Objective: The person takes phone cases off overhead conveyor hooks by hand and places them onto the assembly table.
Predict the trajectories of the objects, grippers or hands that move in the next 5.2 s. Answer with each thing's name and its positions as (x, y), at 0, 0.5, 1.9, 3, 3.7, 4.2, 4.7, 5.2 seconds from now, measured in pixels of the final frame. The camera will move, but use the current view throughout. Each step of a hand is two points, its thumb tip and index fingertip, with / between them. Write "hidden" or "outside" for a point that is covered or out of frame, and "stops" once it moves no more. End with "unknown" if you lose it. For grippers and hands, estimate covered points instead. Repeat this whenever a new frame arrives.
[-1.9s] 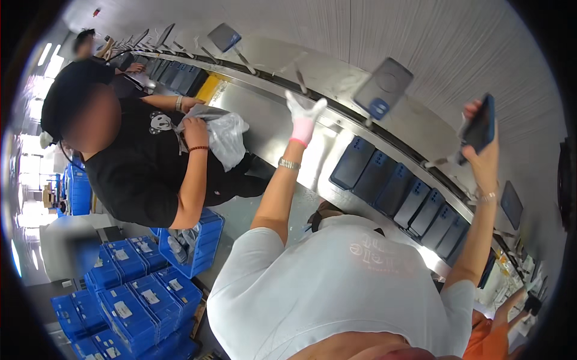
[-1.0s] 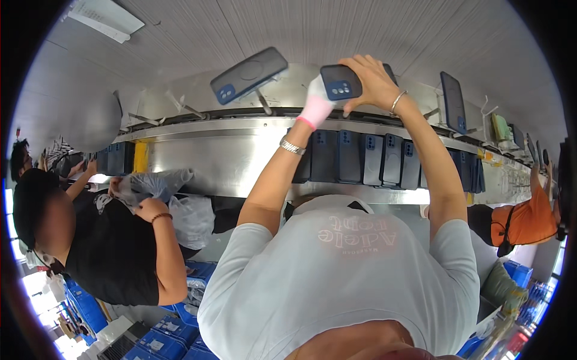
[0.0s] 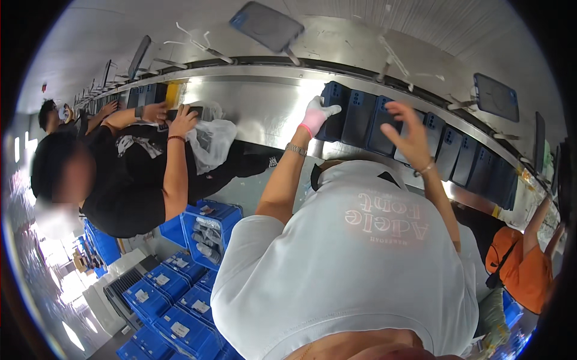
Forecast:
stack of dark blue phone cases: (386, 126) (375, 119) (521, 71) outside (513, 34) (513, 34) hidden hidden
left hand: (339, 109)/(327, 103) (367, 121)/(360, 119) (509, 80)/(500, 58) outside (433, 43)/(429, 31) (344, 36)/(342, 29) outside outside
right hand: (383, 130)/(390, 106) (365, 140)/(374, 101) (524, 102)/(527, 69) outside (492, 59)/(508, 39) (438, 120)/(449, 84) outside unknown

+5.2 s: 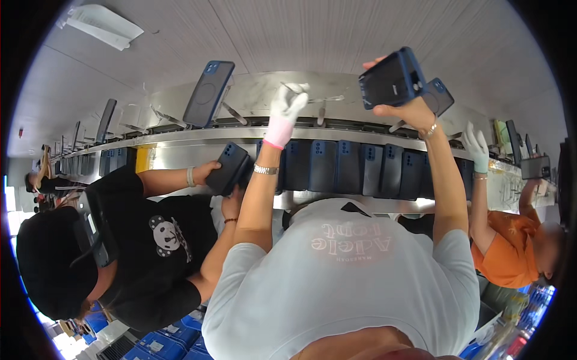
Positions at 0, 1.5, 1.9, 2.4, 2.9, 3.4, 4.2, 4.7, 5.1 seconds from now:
stack of dark blue phone cases: (391, 79) (299, 59) (341, 77) (378, 99) (380, 101) (380, 101) hidden hidden hidden
stack of dark blue phone cases: hidden hidden hidden hidden (313, 174) (292, 156) (394, 95) (399, 107) (459, 93)
left hand: (305, 95)/(302, 91) (204, 111)/(198, 104) (272, 105)/(265, 97) (361, 126)/(353, 108) (263, 164)/(250, 158) (283, 162)/(280, 156) (304, 102)/(298, 87) (397, 132)/(394, 119) (309, 141)/(308, 130)
right hand: (376, 114)/(377, 61) (281, 96)/(282, 47) (329, 111)/(327, 63) (385, 124)/(384, 83) (312, 175)/(308, 151) (280, 177)/(286, 147) (368, 125)/(376, 82) (414, 131)/(411, 94) (452, 107)/(452, 86)

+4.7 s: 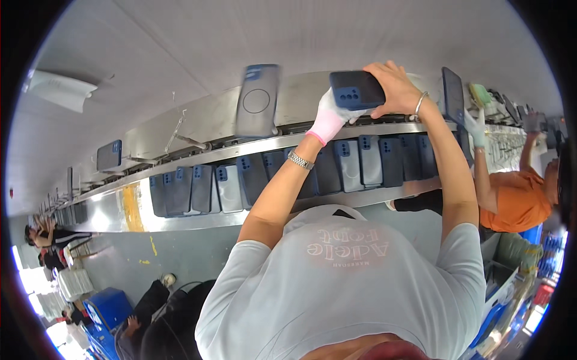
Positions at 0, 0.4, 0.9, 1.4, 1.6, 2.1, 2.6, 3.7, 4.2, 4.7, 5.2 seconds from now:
stack of dark blue phone cases: (357, 90) (421, 58) (240, 69) (297, 76) (289, 87) (368, 74) (316, 58) (285, 99) (393, 85) (393, 85) hidden
stack of dark blue phone cases: hidden hidden (251, 184) (251, 184) (251, 184) (251, 184) (251, 184) (251, 184) (261, 179) (262, 186) (178, 148)
left hand: (361, 117)/(355, 104) (271, 149)/(268, 138) (200, 145)/(164, 144) (211, 123)/(208, 119) (259, 119)/(247, 111) (317, 139)/(313, 123) (161, 166)/(142, 181) (262, 120)/(254, 107) (256, 169)/(247, 154) (194, 172)/(189, 161) (154, 147)/(148, 136)
right hand: (378, 113)/(366, 73) (413, 77)/(410, 53) (203, 123)/(197, 67) (264, 124)/(256, 71) (283, 127)/(271, 70) (369, 102)/(374, 57) (257, 126)/(260, 57) (275, 127)/(260, 85) (252, 195)/(277, 164) (264, 204)/(275, 167) (198, 180)/(188, 125)

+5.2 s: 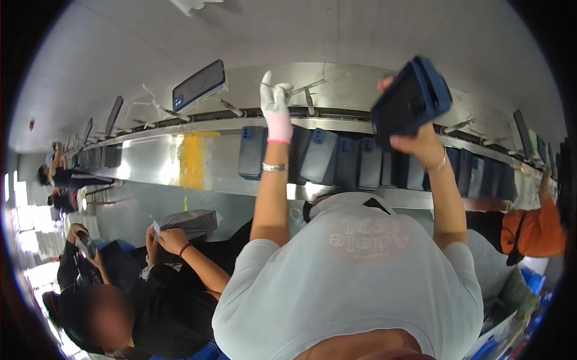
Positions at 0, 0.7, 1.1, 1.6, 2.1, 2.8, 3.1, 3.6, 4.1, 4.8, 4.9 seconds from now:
stack of dark blue phone cases: (410, 102) (442, 96) (495, 96) (438, 87) (364, 50) (437, 87) (464, 76) (432, 78) (419, 70) (470, 95) (446, 95)
left hand: (281, 88)/(270, 75) (429, 101)/(426, 92) (421, 134)/(419, 121) (255, 106)/(217, 122) (290, 82)/(283, 71) (414, 118)/(407, 99) (339, 125)/(334, 115) (244, 89)/(202, 108) (260, 91)/(258, 87) (416, 103)/(407, 90) (433, 106)/(426, 95)
right hand: (392, 140)/(390, 83) (453, 116)/(448, 74) (495, 118)/(502, 85) (437, 131)/(424, 73) (360, 82)/(349, 37) (444, 114)/(443, 75) (460, 99)/(470, 68) (426, 110)/(425, 62) (411, 100)/(406, 39) (464, 130)/(472, 77) (455, 129)/(460, 80)

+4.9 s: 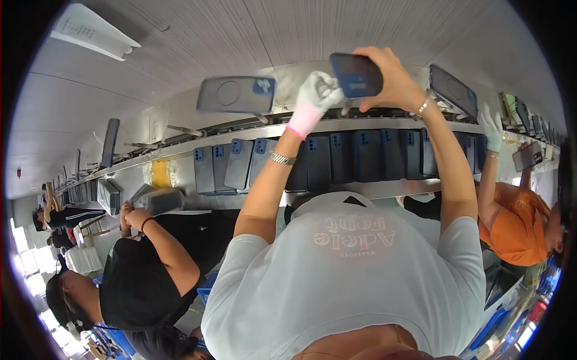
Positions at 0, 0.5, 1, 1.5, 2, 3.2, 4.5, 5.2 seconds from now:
stack of dark blue phone cases: (356, 75) (446, 86) (446, 86) hidden hidden hidden hidden hidden
dark blue phone case: (368, 154) (368, 154) (360, 151) (337, 149) (379, 78) (435, 89) hidden hidden
stack of dark blue phone cases: hidden hidden hidden hidden (348, 156) (356, 155) (436, 88) (475, 80)
left hand: (342, 91)/(332, 81) (365, 132)/(355, 114) (352, 155)/(344, 136) (222, 109)/(203, 106) (295, 88)/(292, 79) (362, 152)/(347, 144) (370, 92)/(362, 76) (400, 139)/(400, 128)
right hand: (364, 109)/(358, 55) (411, 129)/(430, 102) (353, 171)/(372, 146) (345, 186)/(333, 127) (353, 112)/(359, 59) (347, 169)/(368, 144) (418, 111)/(429, 75) (473, 98)/(481, 76)

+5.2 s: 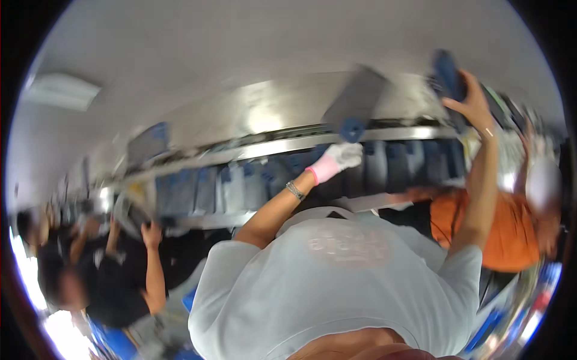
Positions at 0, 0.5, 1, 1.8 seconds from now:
stack of dark blue phone cases: (448, 77) (246, 100) (254, 94) (378, 56)
left hand: (356, 156)/(358, 143) (170, 148)/(153, 156) (217, 128)/(210, 120) (227, 155)/(225, 145)
right hand: (446, 100)/(458, 71) (250, 148)/(248, 72) (245, 139)/(244, 76) (367, 80)/(382, 48)

